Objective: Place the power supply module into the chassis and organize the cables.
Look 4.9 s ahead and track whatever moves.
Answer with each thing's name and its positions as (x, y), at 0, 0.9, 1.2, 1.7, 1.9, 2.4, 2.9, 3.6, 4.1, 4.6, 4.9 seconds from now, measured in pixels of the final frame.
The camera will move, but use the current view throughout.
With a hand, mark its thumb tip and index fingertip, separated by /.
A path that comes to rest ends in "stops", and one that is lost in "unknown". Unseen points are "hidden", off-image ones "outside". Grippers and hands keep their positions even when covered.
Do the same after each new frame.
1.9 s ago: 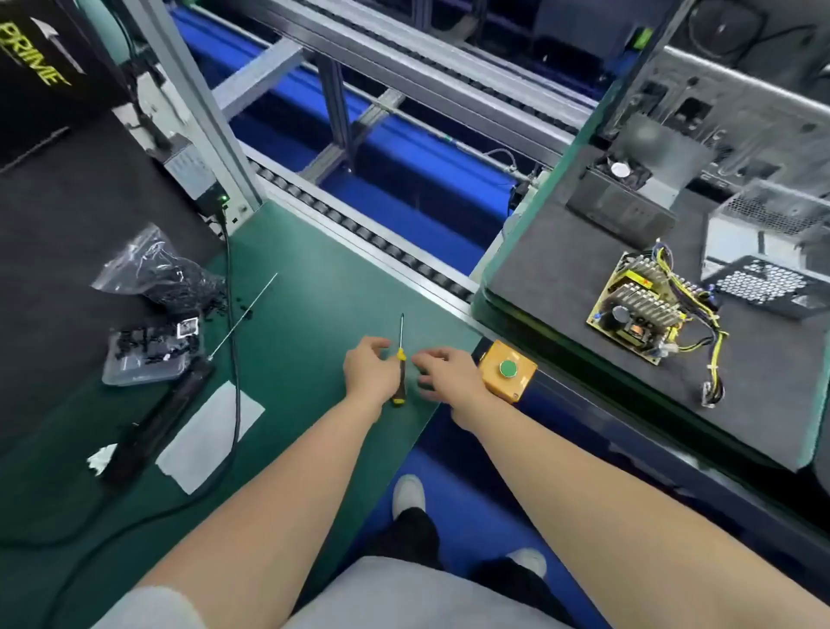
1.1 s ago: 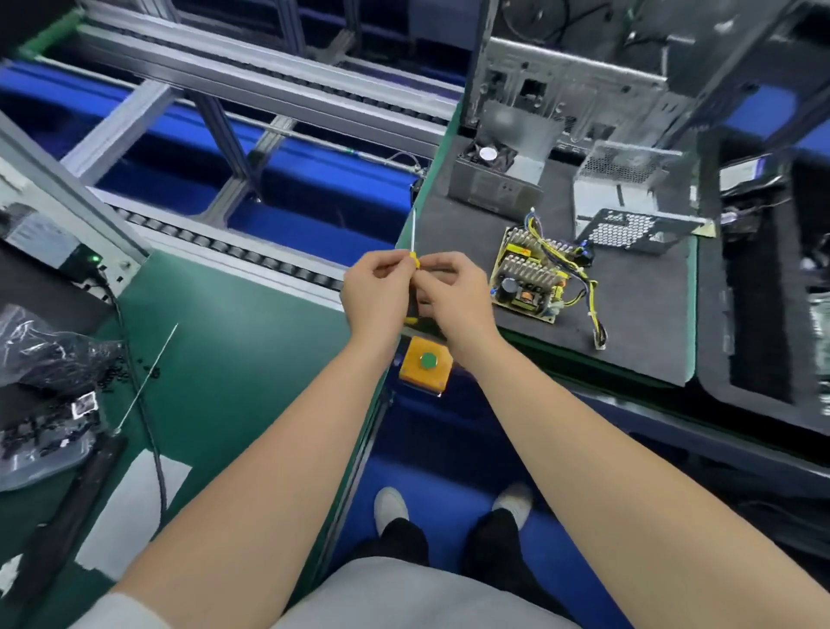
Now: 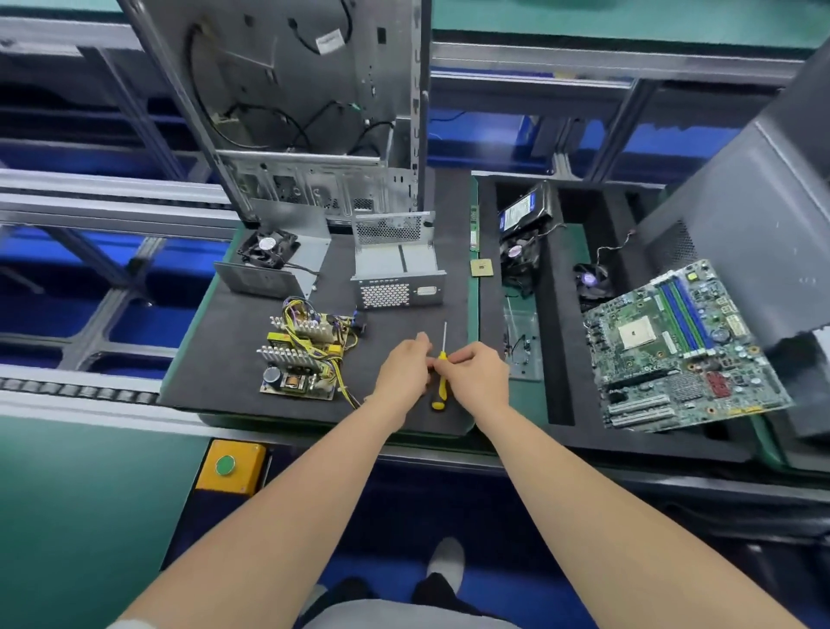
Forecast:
power supply circuit board with cables: (305, 355) (303, 359) (310, 361) (315, 359) (317, 360) (314, 360) (312, 343) (362, 233) (435, 208) (435, 229) (406, 229)
perforated metal power supply tray: (396, 263) (396, 263) (396, 263) (396, 263) (396, 263) (396, 263) (396, 263) (396, 263) (381, 245) (358, 244) (279, 209)
left hand: (421, 334)/(435, 348) (285, 312)/(307, 301) (272, 340)/(295, 314) (292, 370)/(304, 303) (294, 369)/(307, 307) (296, 369)/(303, 308) (291, 343)/(288, 270) (346, 222)/(327, 150) (391, 252)/(370, 219) (355, 321)/(346, 317) (373, 233)/(374, 241)
right hand: (435, 357)/(449, 362) (296, 329)/(329, 335) (320, 371)/(332, 354) (343, 313)/(366, 316) (338, 322)/(370, 319) (345, 331)/(352, 312) (341, 289)/(322, 285) (347, 233)/(366, 185) (427, 200)/(425, 158) (428, 221)/(420, 183) (398, 224)/(397, 185)

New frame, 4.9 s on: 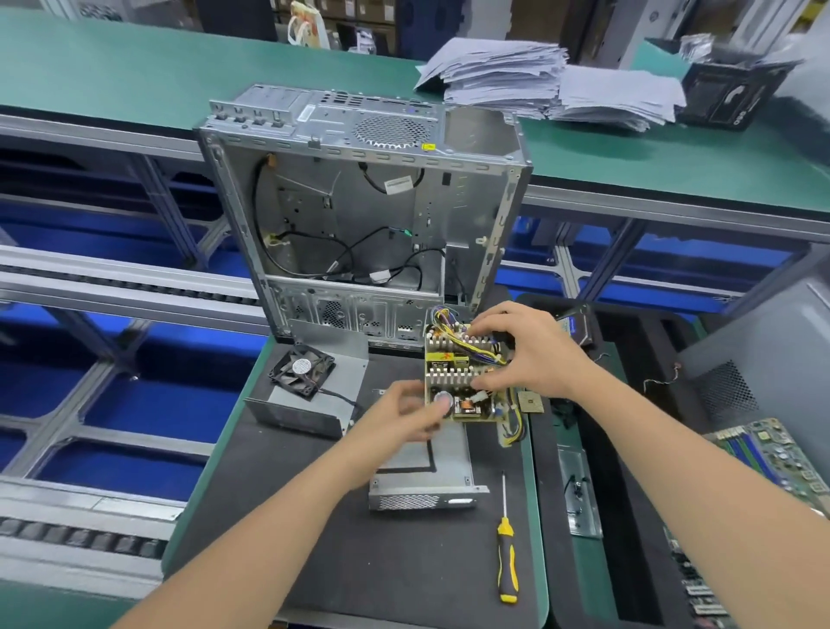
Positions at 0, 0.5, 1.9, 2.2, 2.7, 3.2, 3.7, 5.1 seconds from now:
power supply circuit board with cables: (466, 374) (427, 365) (427, 423) (427, 418) (431, 423) (432, 430) (436, 431) (427, 447)
left hand: (450, 403)/(434, 390) (416, 379)/(411, 358) (405, 404)/(415, 408) (402, 408)/(409, 413) (424, 438)/(401, 382) (428, 448)/(404, 391) (429, 451)/(410, 387) (417, 467)/(405, 412)
right hand: (470, 384)/(464, 335) (505, 323)/(488, 330) (477, 441)/(477, 432) (477, 431)/(470, 434) (483, 432)/(485, 429) (486, 444)/(488, 432) (498, 424)/(506, 431) (444, 464)/(431, 418)

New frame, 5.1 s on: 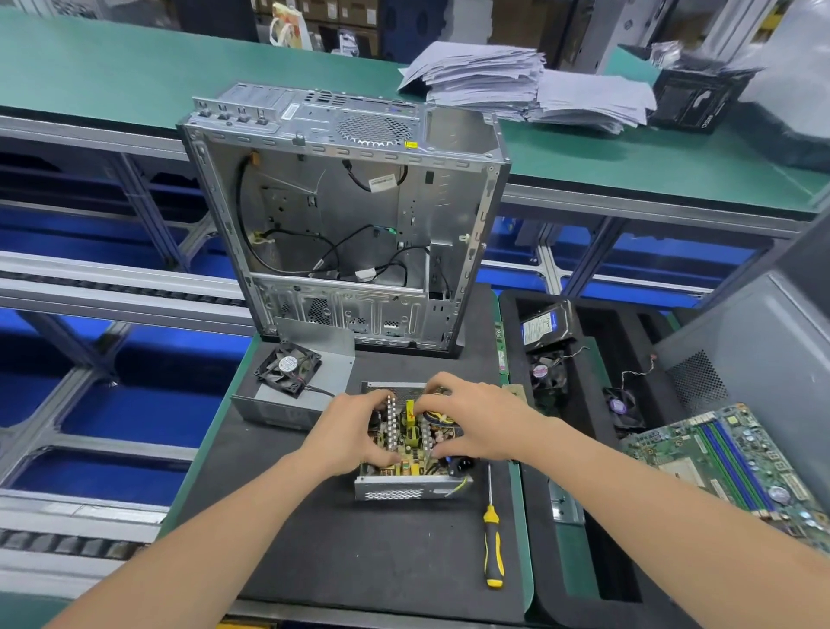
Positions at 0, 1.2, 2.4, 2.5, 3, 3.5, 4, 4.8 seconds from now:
power supply circuit board with cables: (414, 438) (415, 433) (406, 431) (406, 431) (406, 427) (386, 442) (380, 443) (381, 432)
perforated metal power supply tray: (414, 469) (414, 469) (410, 453) (409, 454) (412, 448) (408, 459) (406, 458) (400, 455)
left hand: (404, 458)/(391, 406) (402, 455)/(387, 388) (389, 453)/(363, 413) (390, 450)/(370, 419) (400, 451)/(361, 401) (375, 469)/(371, 421) (378, 471)/(361, 406) (373, 466)/(374, 420)
right hand: (430, 454)/(417, 411) (484, 381)/(473, 373) (461, 408)/(452, 403) (455, 404)/(450, 399) (439, 389)/(443, 384) (397, 442)/(377, 411) (395, 441)/(395, 434) (391, 429)/(380, 427)

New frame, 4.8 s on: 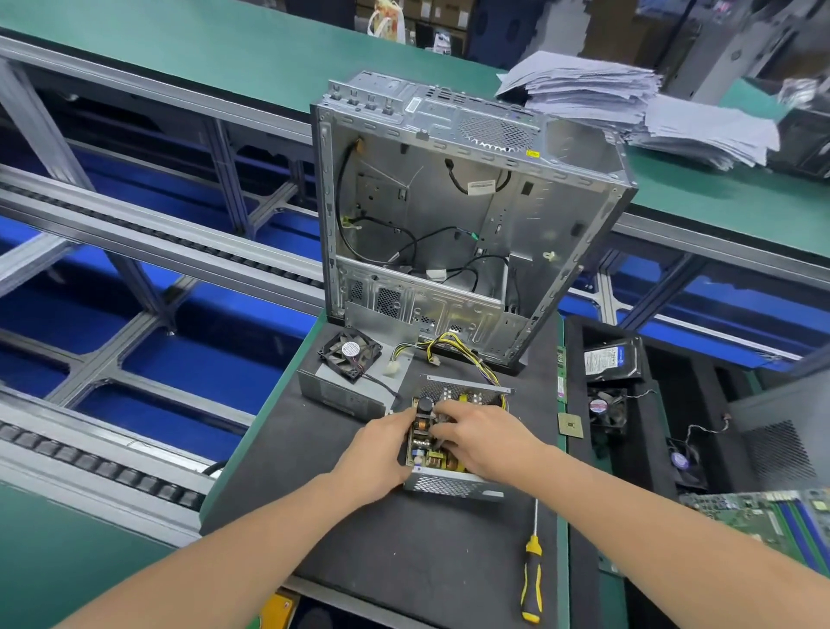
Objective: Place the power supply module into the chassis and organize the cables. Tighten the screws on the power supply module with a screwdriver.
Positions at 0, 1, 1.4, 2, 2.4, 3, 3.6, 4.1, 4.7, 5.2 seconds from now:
power supply circuit board with cables: (444, 438) (476, 432) (481, 435) (474, 432) (477, 432) (490, 432) (490, 432) (490, 432) (490, 432) (474, 441)
perforated metal power supply tray: (456, 464) (465, 460) (466, 463) (465, 460) (467, 461) (483, 449) (483, 449) (483, 449) (483, 449) (471, 458)
left hand: (422, 468)/(428, 422) (475, 455)/(488, 373) (466, 442)/(485, 372) (454, 460)/(485, 373) (454, 465)/(481, 373) (545, 425)/(558, 405) (562, 458)/(572, 472) (535, 436)/(556, 458) (545, 445)/(562, 457) (479, 394)/(476, 376)
right hand: (446, 436)/(433, 430) (512, 447)/(521, 463) (503, 465)/(491, 451) (509, 477)/(496, 453) (520, 490)/(510, 455) (621, 469)/(618, 470) (625, 536)/(611, 534) (612, 552)/(601, 536) (611, 502)/(611, 496) (549, 446)/(539, 431)

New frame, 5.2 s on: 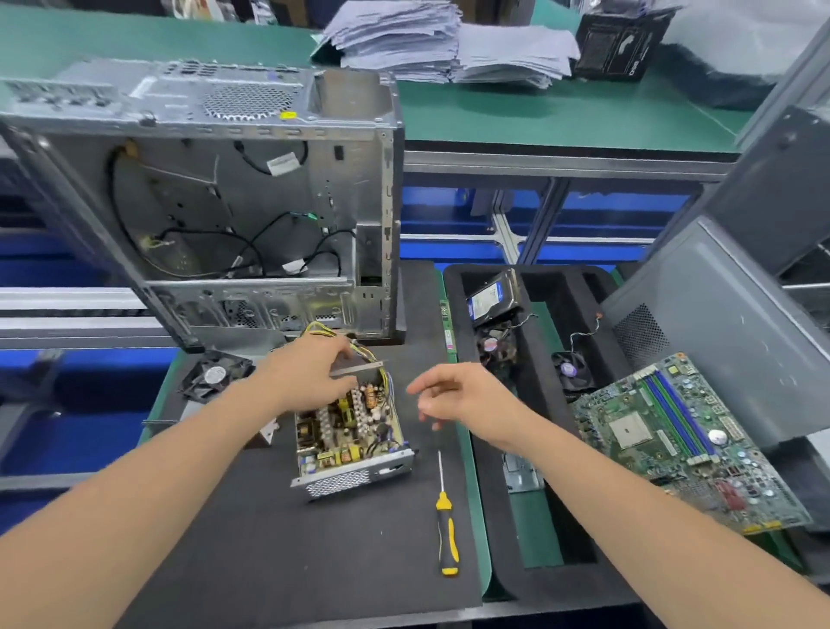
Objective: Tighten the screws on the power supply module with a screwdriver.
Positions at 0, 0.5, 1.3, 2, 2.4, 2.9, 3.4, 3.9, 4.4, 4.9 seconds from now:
yellow and black screwdriver: (445, 515) (445, 515) (445, 515) (445, 515) (445, 515) (445, 515) (445, 515) (446, 514) (440, 379) (438, 395)
left hand: (352, 377)/(349, 359) (326, 384)/(318, 387) (353, 354)/(346, 338) (297, 369)/(306, 370) (270, 379)/(284, 382) (363, 350)/(374, 356) (375, 368)/(381, 369) (378, 361)/(381, 364) (389, 360)/(391, 352) (383, 363)/(386, 359)
right hand: (425, 405)/(413, 395) (411, 437)/(389, 444) (433, 419)/(408, 411) (421, 399)/(398, 388) (403, 375)/(388, 364) (371, 355)/(368, 329) (370, 370)/(371, 344) (431, 501)/(460, 499) (423, 372)/(411, 380) (415, 389)/(408, 382)

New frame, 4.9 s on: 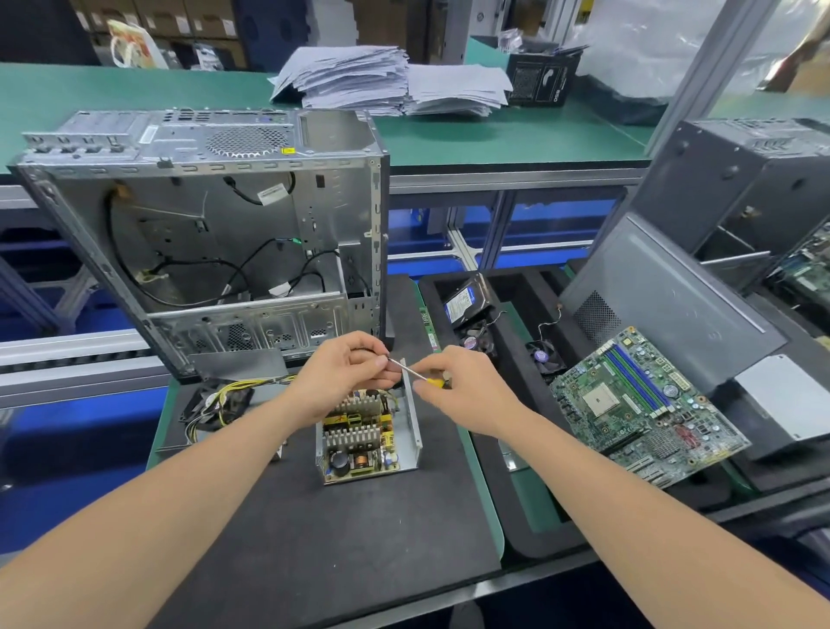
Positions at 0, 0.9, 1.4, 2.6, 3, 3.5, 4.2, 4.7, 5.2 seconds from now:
yellow and black screwdriver: (438, 383) (423, 406) (435, 379) (417, 378) (410, 376) (403, 374) (387, 363) (383, 366) (388, 371)
power supply circuit board with cables: (359, 436) (356, 434) (375, 425) (376, 433) stops
left hand: (385, 362)/(386, 359) (319, 375)/(337, 379) (348, 378)/(355, 373) (379, 385)/(372, 388) stops
right hand: (417, 379)/(409, 375) (399, 444)/(416, 398) (424, 406)/(429, 371) (418, 383)/(409, 376) (412, 383)/(405, 377) (409, 379)/(398, 375) (386, 364)/(384, 355) (378, 363)/(389, 355) (385, 353)/(394, 347)

